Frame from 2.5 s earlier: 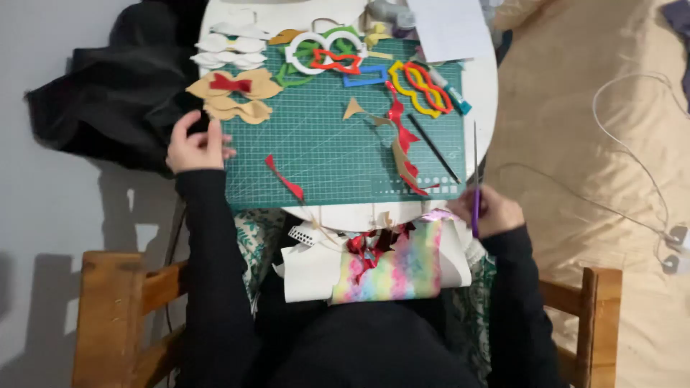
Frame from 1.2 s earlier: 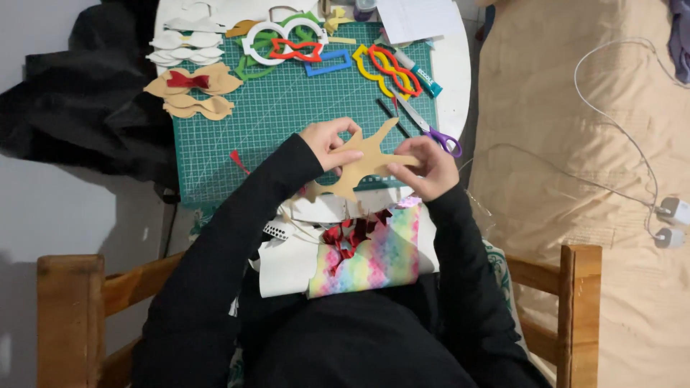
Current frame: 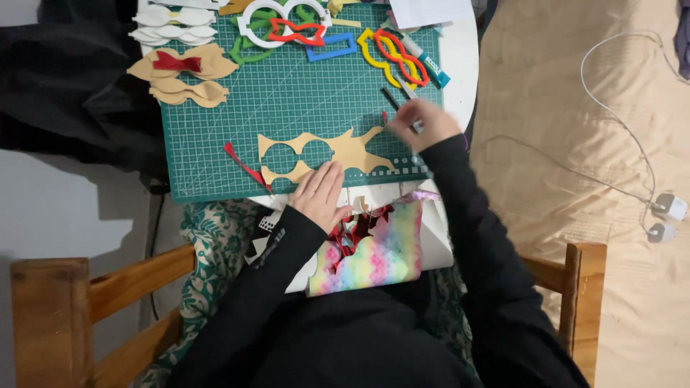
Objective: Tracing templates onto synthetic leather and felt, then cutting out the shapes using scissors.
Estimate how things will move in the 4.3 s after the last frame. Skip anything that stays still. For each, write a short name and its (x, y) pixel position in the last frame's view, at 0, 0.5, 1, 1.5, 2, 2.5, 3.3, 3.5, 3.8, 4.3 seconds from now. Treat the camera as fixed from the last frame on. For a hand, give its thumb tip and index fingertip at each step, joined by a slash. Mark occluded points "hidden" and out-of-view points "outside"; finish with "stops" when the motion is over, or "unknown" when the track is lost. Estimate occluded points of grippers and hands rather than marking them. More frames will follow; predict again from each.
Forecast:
long red-orange bow template: (401, 57) (401, 57) (365, 136) (358, 152) (357, 151) (354, 148) (359, 145) (380, 128) (413, 62) (389, 48)
left hand: (358, 207)/(343, 171) (340, 183)/(342, 168) (346, 193)/(344, 170) (365, 190)/(356, 159) (365, 197)/(350, 162) (363, 200)/(348, 167) (313, 202)/(299, 182) (307, 200)/(296, 182) (302, 198)/(294, 185) (306, 205)/(296, 188)
right hand: (389, 128)/(397, 117) (422, 83)/(429, 75) (392, 163)/(395, 147) (379, 178)/(384, 158) (371, 172)/(382, 148) (371, 169)/(386, 149) (375, 167)/(394, 156) (393, 153)/(415, 146) (427, 84)/(451, 79) (371, 59)/(378, 41)

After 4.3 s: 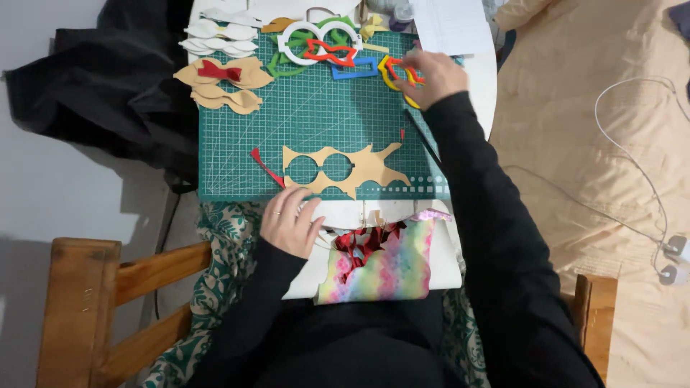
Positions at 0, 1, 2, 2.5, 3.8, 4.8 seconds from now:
blue rectangular template: (355, 68) (373, 149) stops
black pencil: (425, 142) (425, 142) (425, 142) (425, 142) (445, 118) (416, 151)
left hand: (323, 217)/(315, 200) (363, 178)/(369, 168) (370, 159)/(362, 142) stops
right hand: (395, 80)/(403, 64) (383, 162)/(386, 141) (382, 162)/(393, 137) (381, 161)/(394, 138) (431, 142)/(435, 133) (402, 149)/(414, 150)

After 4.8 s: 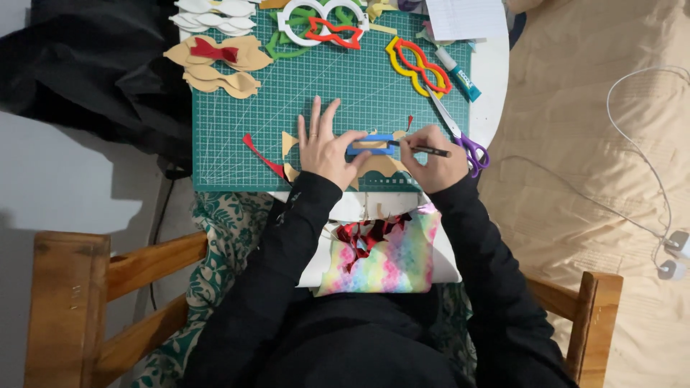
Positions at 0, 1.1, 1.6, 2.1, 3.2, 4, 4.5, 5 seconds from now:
blue rectangular template: (372, 144) (363, 143) (373, 144) (402, 137) (374, 161) stops
black pencil: (419, 149) (391, 150) (418, 129) (456, 132) (420, 147) (420, 146) (423, 149) (422, 151)
left hand: (371, 155)/(363, 139) (373, 153)/(363, 137) (376, 155)/(367, 128) (363, 177)/(355, 143) (367, 174)/(363, 149) stops
right hand: (401, 144)/(414, 145) (370, 145)/(382, 147) (382, 152)/(388, 132) (413, 154)/(422, 132) (386, 170)/(391, 149) (383, 174)/(389, 148) (389, 169)/(394, 148) (390, 170)/(393, 149)

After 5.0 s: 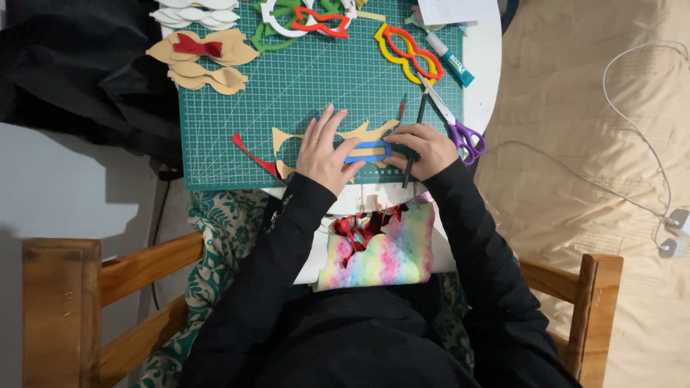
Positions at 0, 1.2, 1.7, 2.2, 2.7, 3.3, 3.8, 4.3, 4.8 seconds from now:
purple-handled scissors: (453, 122) (453, 122) (453, 122) (453, 122) (453, 122) (453, 122) (489, 117) (489, 148) (498, 229)
tan synthetic leather piece: (356, 150) (356, 150) (356, 150) (356, 150) (356, 150) (356, 150) (356, 150) (371, 157) (368, 160)
blue rectangular template: (368, 152) (366, 151) (365, 153) (364, 153) (362, 150) (366, 138) (377, 65) (366, 70) (366, 70)
black pencil: (415, 139) (395, 161) (415, 163) (406, 160) (388, 158) (421, 99) (401, 116) stops
left hand: (364, 162)/(356, 144) (366, 162)/(357, 145) (367, 161)/(358, 145) (367, 161)/(356, 145) (366, 160)/(356, 144) (361, 146)/(349, 130) (372, 70)/(360, 51) (353, 153)/(350, 113) (351, 119)/(346, 102)
right hand: (383, 160)/(386, 138) (369, 158)/(386, 158) (394, 157)/(400, 160) (386, 155)/(395, 157) (363, 155)/(373, 156) (424, 119)/(434, 107) (458, 139)/(459, 122) (456, 161)/(459, 129) (449, 204)/(462, 172)

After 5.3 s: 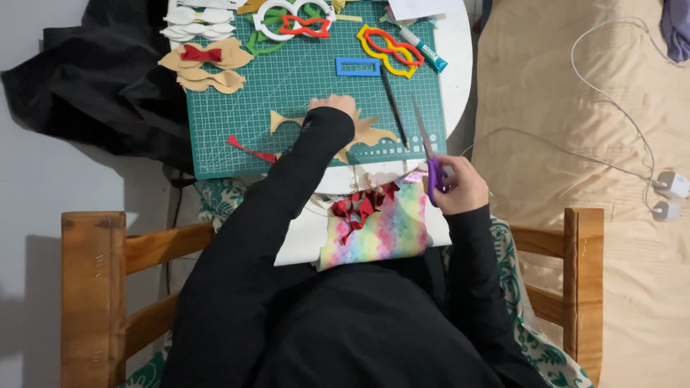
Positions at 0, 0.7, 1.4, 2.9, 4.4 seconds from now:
purple-handled scissors: (429, 154) (383, 161) (401, 199) (370, 208) (374, 211)
tan synthetic leather piece: (357, 133) (355, 129) (339, 124) (348, 152) (358, 158)
left hand: (346, 123)/(348, 122) (368, 140)/(354, 130) (366, 143)/(359, 144) (369, 180)/(368, 166) (375, 182)/(372, 169)
right hand: (424, 181)/(435, 157) (386, 149)/(403, 141) (401, 235)/(409, 213) (363, 270)/(370, 251) (361, 267)/(372, 250)

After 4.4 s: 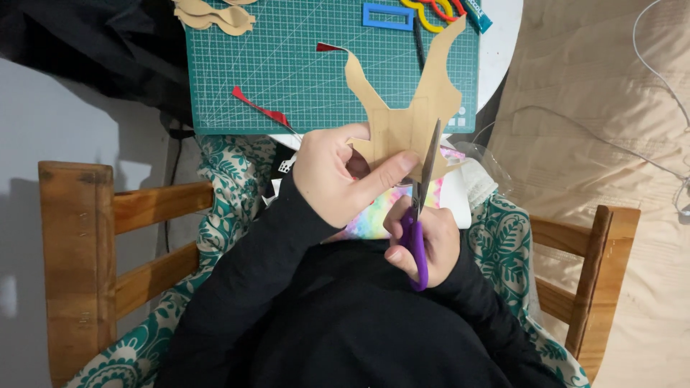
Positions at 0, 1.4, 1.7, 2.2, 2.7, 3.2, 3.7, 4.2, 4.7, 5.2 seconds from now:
purple-handled scissors: (420, 200) (425, 199) (424, 199) (426, 199) (427, 199) (433, 194) (435, 194) (438, 186) (436, 184) (433, 169)
tan synthetic leather piece: (403, 131) (406, 138) (402, 136) (408, 147) (409, 149) (413, 160) (415, 158) (417, 152) (386, 119) (385, 119)
left hand: (413, 161)/(409, 144) (424, 154)/(413, 150) (419, 148)/(413, 143) (417, 150)/(411, 144) (423, 154)/(413, 148) (435, 159)/(426, 160) (430, 157)/(424, 155) (428, 162)/(419, 151) (405, 137)/(386, 71) (401, 144)/(390, 65)
right hand: (381, 253)/(392, 234) (385, 251)/(399, 237) (382, 252)/(395, 239) (384, 252)/(398, 234) (382, 248)/(401, 239) (388, 253)/(398, 230) (392, 243)/(405, 232) (394, 234)/(405, 229) (430, 237)/(434, 226) (432, 226)/(439, 212)

